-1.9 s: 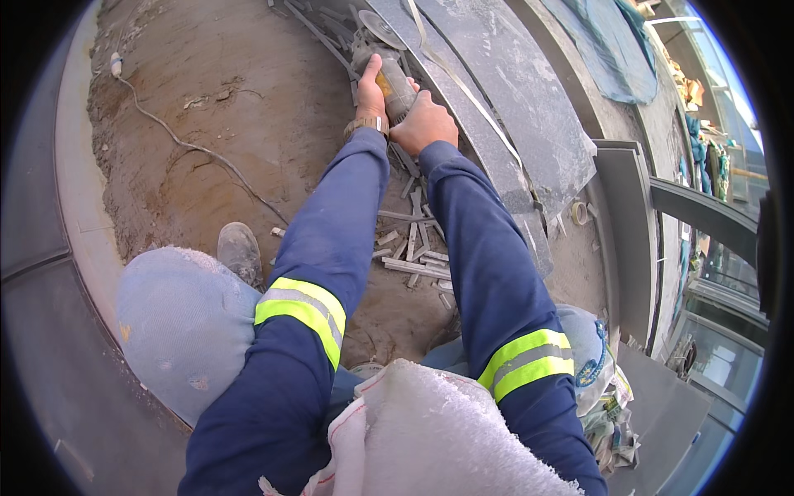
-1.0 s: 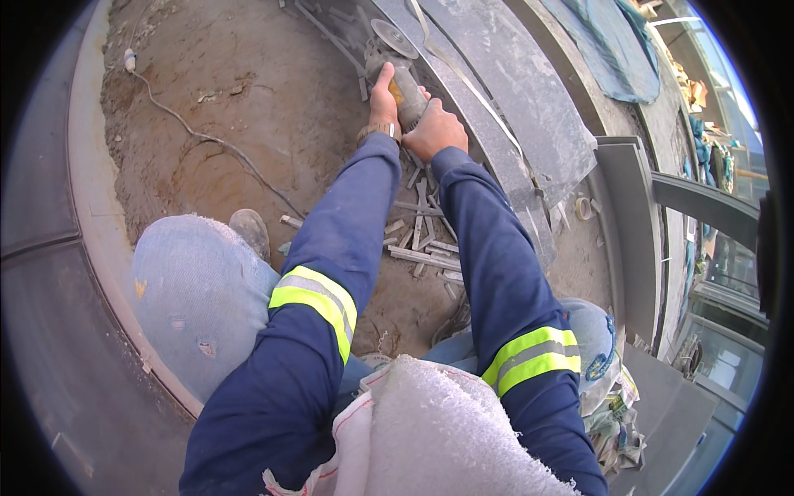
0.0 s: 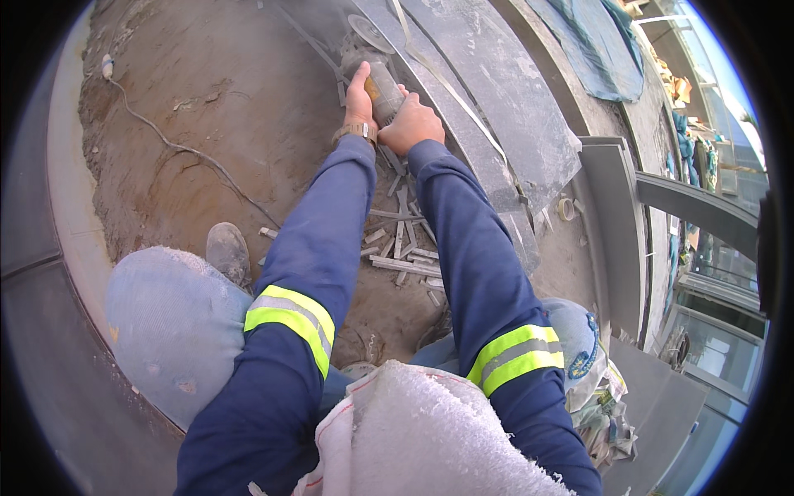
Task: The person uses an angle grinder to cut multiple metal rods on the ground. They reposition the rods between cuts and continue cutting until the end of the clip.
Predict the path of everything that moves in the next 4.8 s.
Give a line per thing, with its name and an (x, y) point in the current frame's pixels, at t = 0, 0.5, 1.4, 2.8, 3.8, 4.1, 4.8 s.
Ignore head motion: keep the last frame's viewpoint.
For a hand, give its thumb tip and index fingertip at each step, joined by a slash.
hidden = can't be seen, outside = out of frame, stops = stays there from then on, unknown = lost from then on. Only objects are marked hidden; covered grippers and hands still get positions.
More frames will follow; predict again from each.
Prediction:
left hand: (363, 61)/(384, 72) (362, 55)/(385, 67) (365, 66)/(388, 79) (374, 72)/(396, 88) (370, 63)/(391, 78) (369, 63)/(389, 77) (373, 71)/(394, 84)
right hand: (382, 130)/(412, 91) (381, 122)/(410, 90) (384, 138)/(414, 112) (387, 146)/(420, 116) (384, 135)/(417, 104) (384, 133)/(414, 104) (384, 145)/(420, 120)

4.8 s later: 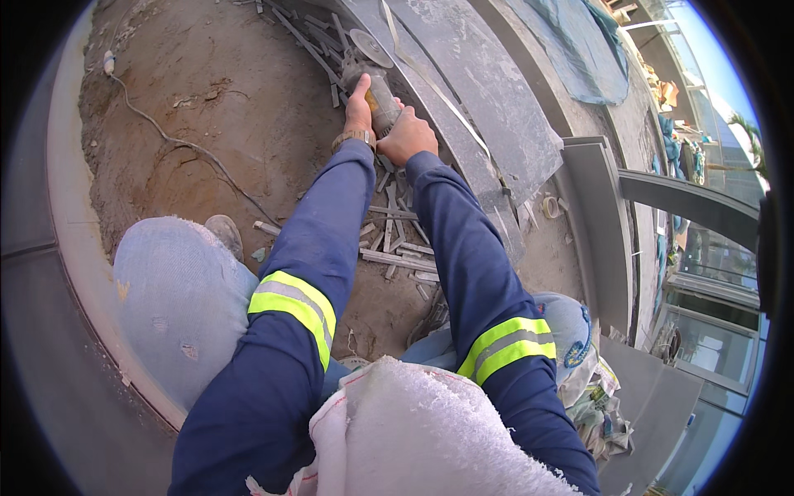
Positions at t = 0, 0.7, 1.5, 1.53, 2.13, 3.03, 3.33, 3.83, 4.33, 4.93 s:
right hand: (374, 141)/(408, 118) (376, 146)/(411, 124) (374, 134)/(406, 103) (374, 135)/(406, 104) (377, 148)/(410, 124) (383, 156)/(412, 123) (380, 156)/(412, 130) (377, 148)/(410, 125) (377, 140)/(406, 110) (377, 133)/(405, 103)

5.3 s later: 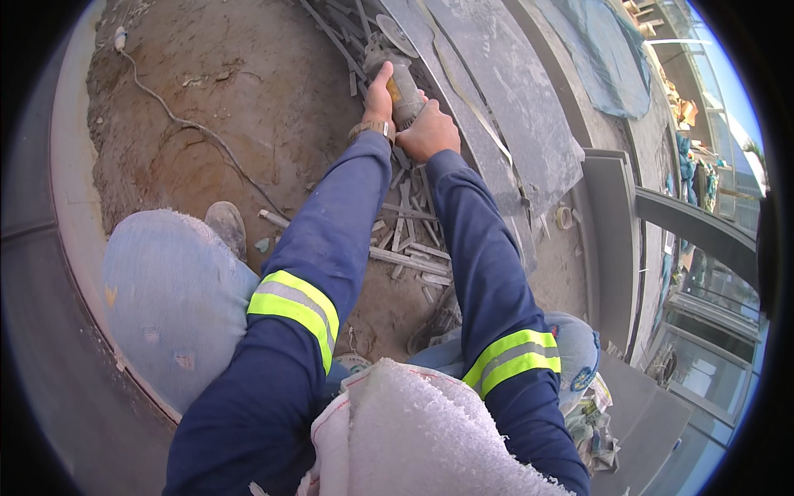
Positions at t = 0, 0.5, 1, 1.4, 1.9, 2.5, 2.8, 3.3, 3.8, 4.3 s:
grey and yellow angle grinder: (398, 81) (406, 93) (407, 89) (405, 84) (399, 86) (405, 94) (407, 97) stops
left hand: (387, 61)/(407, 74) (390, 72)/(415, 90) (391, 70)/(416, 89) (392, 64)/(414, 81) (386, 65)/(407, 82) (393, 74)/(415, 90) (394, 76)/(417, 92) stops
right hand: (393, 131)/(431, 112) (401, 146)/(436, 115) (401, 146)/(436, 113) (398, 137)/(435, 108) (398, 139)/(433, 116) (403, 150)/(437, 129) stops

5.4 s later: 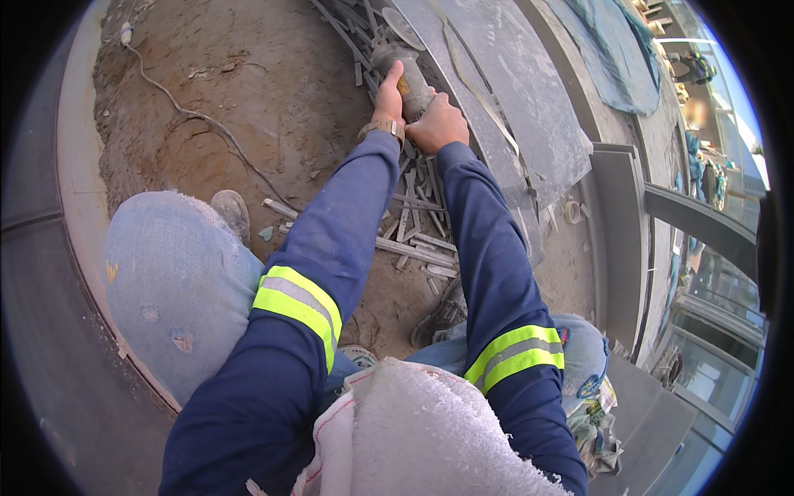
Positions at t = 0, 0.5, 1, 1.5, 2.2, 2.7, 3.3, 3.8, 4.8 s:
grey and yellow angle grinder: (408, 78) (405, 79) (414, 91) (415, 95) (413, 91) (410, 85) (413, 82) stops
left hand: (396, 60)/(418, 72) (394, 61)/(414, 74) (401, 72)/(419, 83) (402, 74)/(420, 84) (401, 71)/(418, 81) (399, 65)/(418, 76) (401, 61)/(419, 74) unknown
right hand: (405, 123)/(440, 103) (403, 127)/(439, 107) (407, 142)/(444, 118) (408, 143)/(446, 120) (408, 140)/(445, 116) (407, 133)/(442, 113) (409, 126)/(443, 107) (411, 131)/(444, 110) (412, 136)/(449, 111)

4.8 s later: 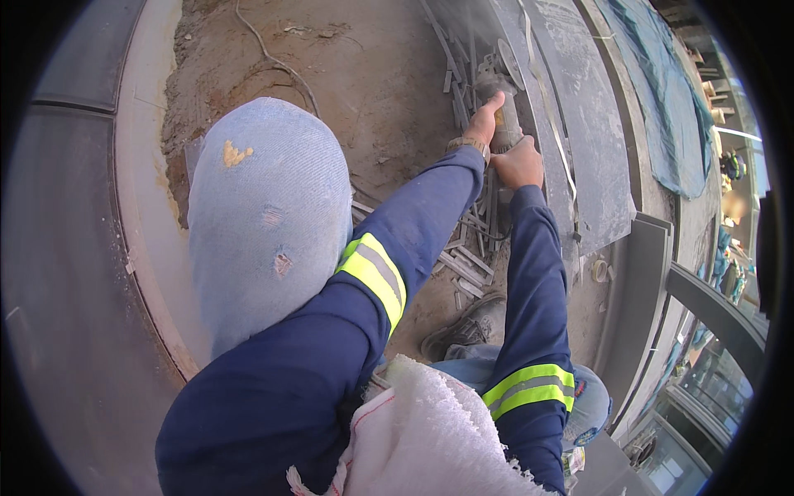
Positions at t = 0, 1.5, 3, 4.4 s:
right hand: (486, 154)/(523, 142) (486, 166)/(522, 156) (486, 158)/(521, 148) (487, 167)/(523, 158)

